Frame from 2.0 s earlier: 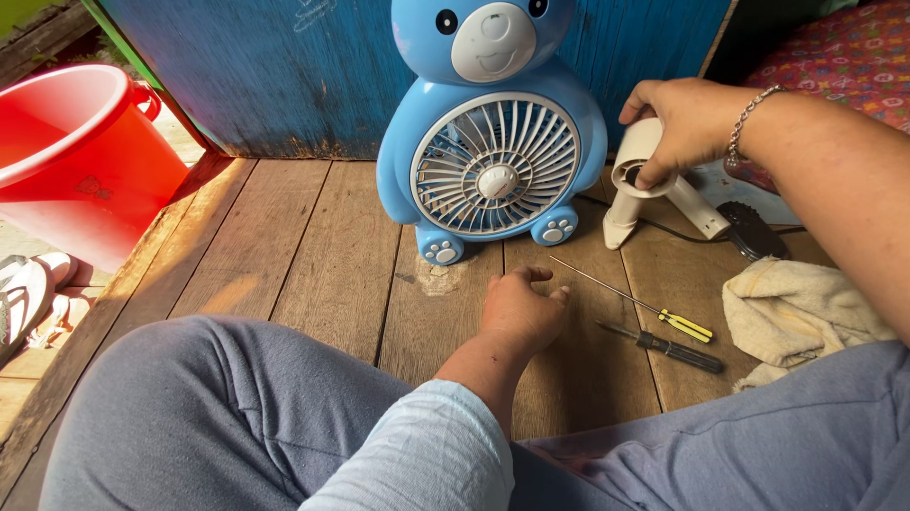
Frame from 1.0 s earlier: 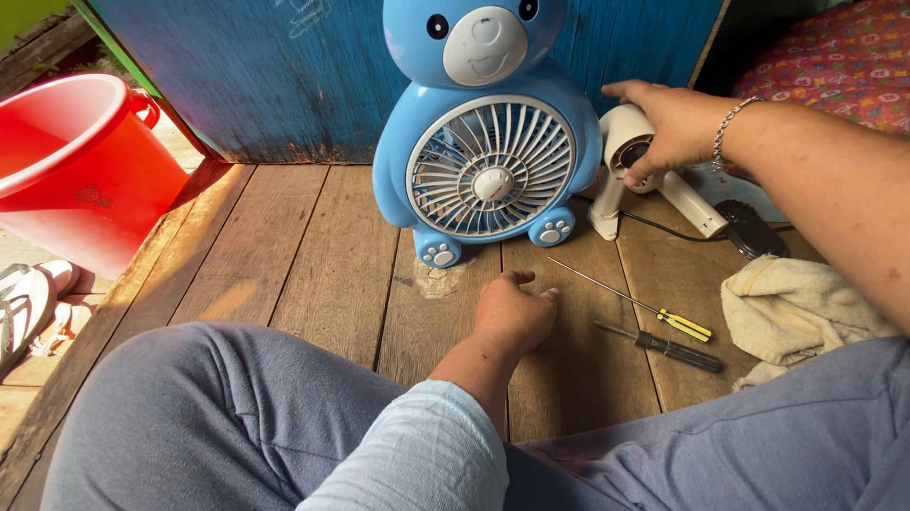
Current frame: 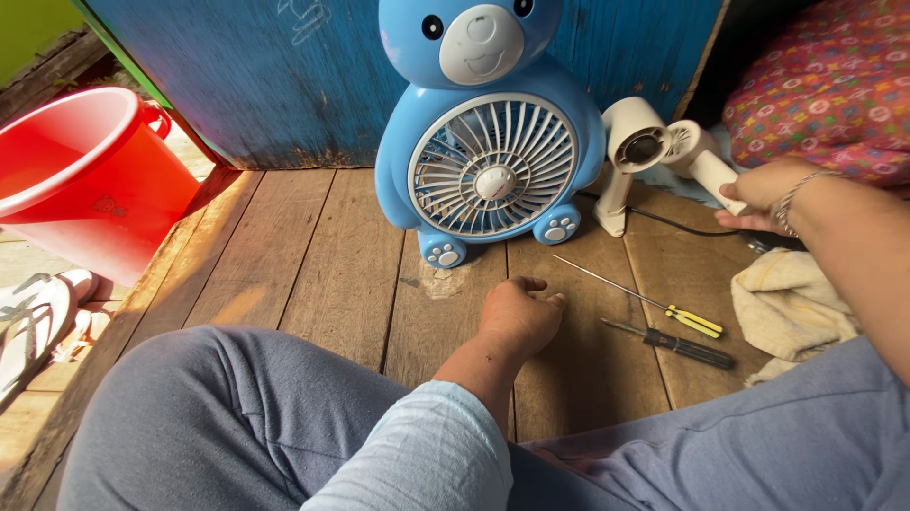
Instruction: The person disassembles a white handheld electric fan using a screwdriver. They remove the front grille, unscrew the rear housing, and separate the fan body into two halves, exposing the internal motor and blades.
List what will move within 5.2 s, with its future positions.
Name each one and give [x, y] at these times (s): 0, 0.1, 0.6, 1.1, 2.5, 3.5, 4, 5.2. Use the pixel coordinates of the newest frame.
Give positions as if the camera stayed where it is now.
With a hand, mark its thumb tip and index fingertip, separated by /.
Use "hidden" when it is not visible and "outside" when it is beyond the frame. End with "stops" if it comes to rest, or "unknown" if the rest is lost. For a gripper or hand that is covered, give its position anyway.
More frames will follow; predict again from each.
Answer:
white handheld fan with spoked grille: [707, 166] [736, 144] [685, 169] [456, 270] [434, 288] [460, 274] [464, 270] [466, 221]
yellow-handled screwdriver: [647, 299] [647, 299] [647, 299] [637, 305] [624, 312] [619, 319] [621, 321] [634, 315]
left hand: [559, 301]/[540, 289] [558, 300]/[540, 289] [566, 208]/[588, 226] [477, 242]/[486, 258] [481, 261]/[464, 266] [509, 262]/[491, 266] [511, 264]/[485, 262] [502, 221]/[467, 217]
right hand: [724, 187]/[733, 188] [746, 165]/[736, 174] [665, 243]/[617, 207] [667, 311]/[672, 301] [633, 322]/[595, 299] [624, 327]/[603, 318] [622, 328]/[598, 314] [625, 329]/[615, 307]

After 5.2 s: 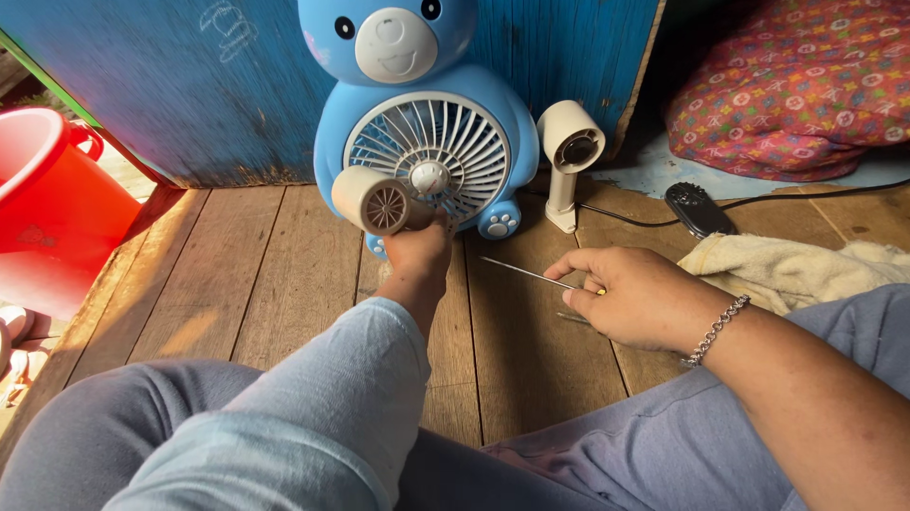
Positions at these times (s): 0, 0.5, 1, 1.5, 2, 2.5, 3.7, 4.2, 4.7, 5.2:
white handheld fan with spoked grille: [395, 209] [402, 165] [409, 144] [396, 155] [421, 242] [398, 265] [411, 263] [420, 258] stops
yellow-handled screwdriver: [566, 287] [569, 289] [563, 293] [566, 293] [595, 292] [567, 311] [569, 327] [562, 314] [575, 337] [577, 333]
left hand: [444, 209]/[409, 208] [449, 168]/[419, 167] [455, 151]/[427, 152] [442, 163]/[414, 165] [466, 247]/[445, 246] [442, 263]/[413, 259] [462, 284]/[443, 262] [470, 282]/[450, 263] [468, 277]/[452, 265] [467, 276]/[459, 268]
right hand: [560, 301]/[551, 282] [556, 304]/[548, 281] [550, 310]/[543, 285] [555, 310]/[547, 285] [585, 301]/[575, 283] [566, 321]/[559, 305] [555, 326]/[549, 326] [576, 329]/[556, 316] [580, 344]/[582, 338] [574, 339]/[567, 335]

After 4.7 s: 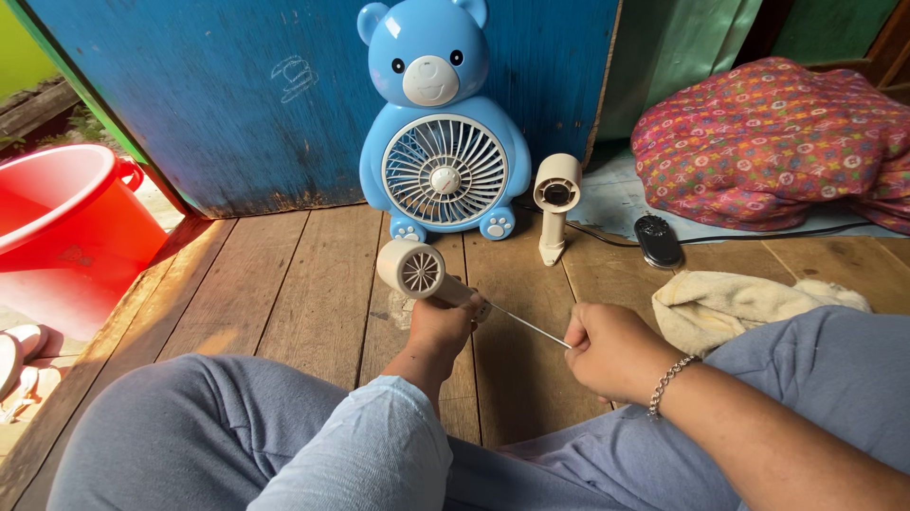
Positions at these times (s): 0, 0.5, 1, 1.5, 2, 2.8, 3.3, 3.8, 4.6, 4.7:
yellow-handled screwdriver: [567, 345] [569, 341] [569, 325] [573, 324] [578, 328] [575, 332] [574, 331] [573, 310] [567, 313] [565, 313]
right hand: [572, 350]/[573, 345] [567, 346]/[560, 344] [584, 324]/[571, 321] [583, 333]/[580, 326] [584, 337]/[590, 328] [582, 342]/[596, 337] [587, 347]/[579, 326] [578, 319]/[601, 298] stops

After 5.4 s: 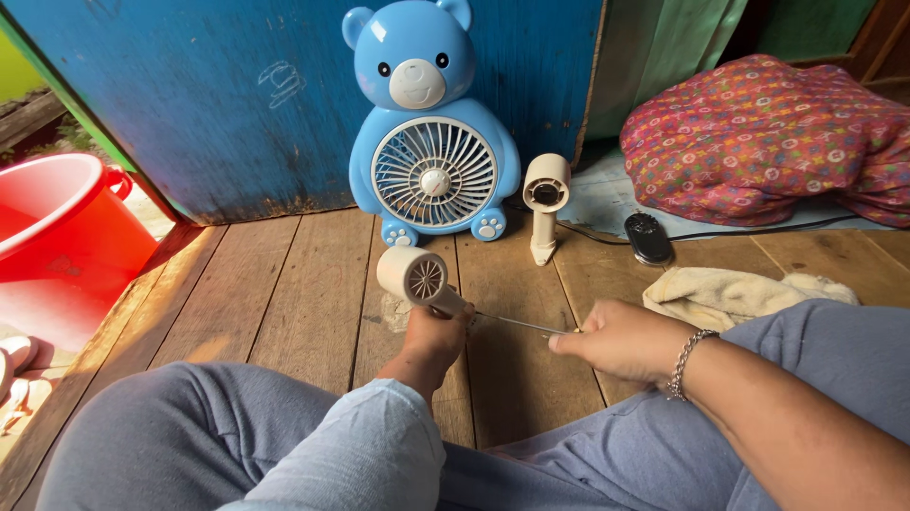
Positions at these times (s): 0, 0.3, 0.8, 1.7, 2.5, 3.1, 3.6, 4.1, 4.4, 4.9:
white handheld fan with spoked grille: [431, 287] [432, 286] [426, 282] [422, 284] [416, 282] [414, 279] [409, 281] [446, 285] [487, 291] [502, 363]
yellow-handled screwdriver: [557, 332] [558, 328] [553, 322] [554, 321] [580, 312] [581, 296] [566, 306] [550, 264] [582, 238] [565, 252]
left hand: [469, 307]/[457, 303] [471, 307]/[457, 302] [467, 302]/[457, 297] [467, 300]/[449, 285] [459, 292]/[453, 289] [454, 279]/[461, 280] [450, 278]/[442, 280] [484, 275]/[489, 289] [531, 299]/[529, 333] [534, 309]/[534, 315]
right hand: [559, 338]/[590, 349] [569, 339]/[591, 332] [553, 330]/[581, 316] [554, 335]/[585, 312] [581, 298]/[597, 321] [572, 311]/[563, 295] [563, 319]/[554, 308] [534, 296]/[560, 300] [545, 282]/[570, 277] [533, 281]/[549, 286]

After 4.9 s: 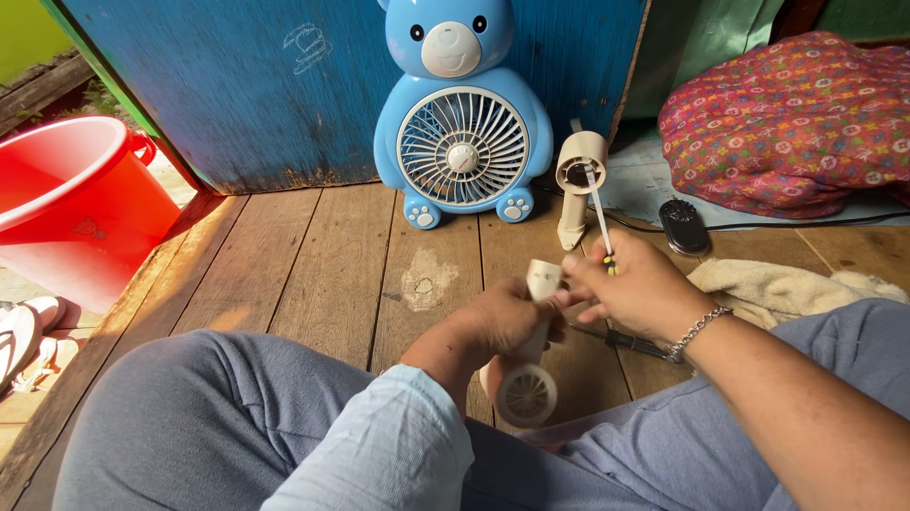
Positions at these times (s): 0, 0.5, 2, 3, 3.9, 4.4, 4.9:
white handheld fan with spoked grille: [529, 348] [486, 316] [474, 343] [471, 367] [479, 368] [483, 357] [493, 347]
yellow-handled screwdriver: [604, 234] [596, 268] [589, 293] [588, 334] [586, 333] [618, 353] [601, 298]
left hand: [567, 293]/[565, 300] [434, 228]/[491, 253] [469, 256]/[492, 278] [486, 273]/[501, 305] [487, 272]/[504, 303] [485, 265]/[507, 289] [463, 262]/[487, 271]
right hand: [567, 264]/[583, 270] [597, 279]/[577, 262] [595, 305]/[579, 294] [594, 345]/[587, 340] [586, 342]/[598, 348] [593, 333]/[601, 356] [619, 307]/[614, 307]

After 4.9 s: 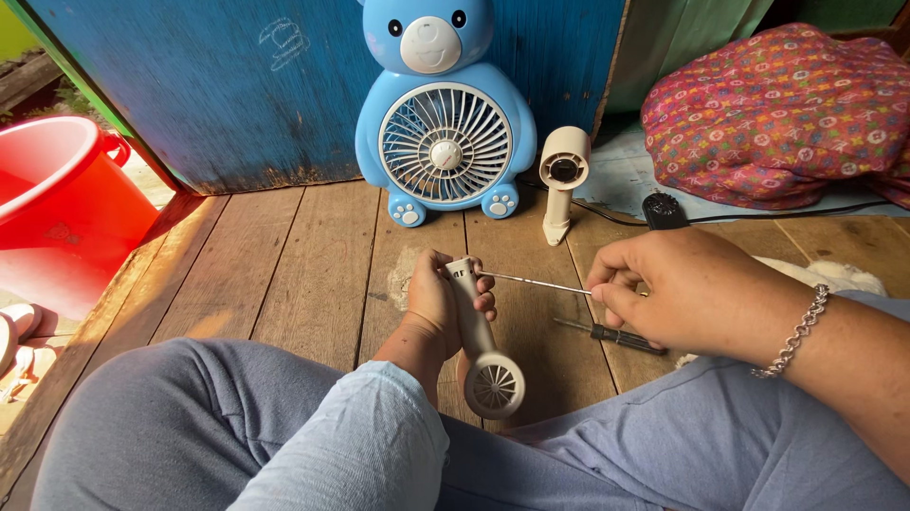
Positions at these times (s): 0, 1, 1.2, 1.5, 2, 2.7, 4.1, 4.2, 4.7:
white handheld fan with spoked grille: [479, 342] [481, 345] [482, 345] [481, 347] [481, 351] [486, 355] [475, 361] [476, 358] [485, 342]
yellow-handled screwdriver: [586, 291] [578, 290] [578, 289] [581, 288] [563, 292] [551, 289] [580, 332] [597, 350] [600, 314]
left hand: [448, 257]/[473, 266] [454, 259]/[477, 269] [456, 259]/[477, 270] [458, 261]/[481, 272] [463, 261]/[483, 274] [468, 265]/[488, 276] [477, 268]/[499, 292] [472, 265]/[495, 284] [455, 256]/[478, 261]
right hand: [603, 300]/[599, 300] [582, 296]/[569, 287] [582, 297]/[568, 287] [581, 293]/[568, 283] [589, 319]/[578, 303] [609, 327]/[588, 313] [592, 333]/[560, 341] [585, 328]/[549, 341] [597, 324]/[577, 315]

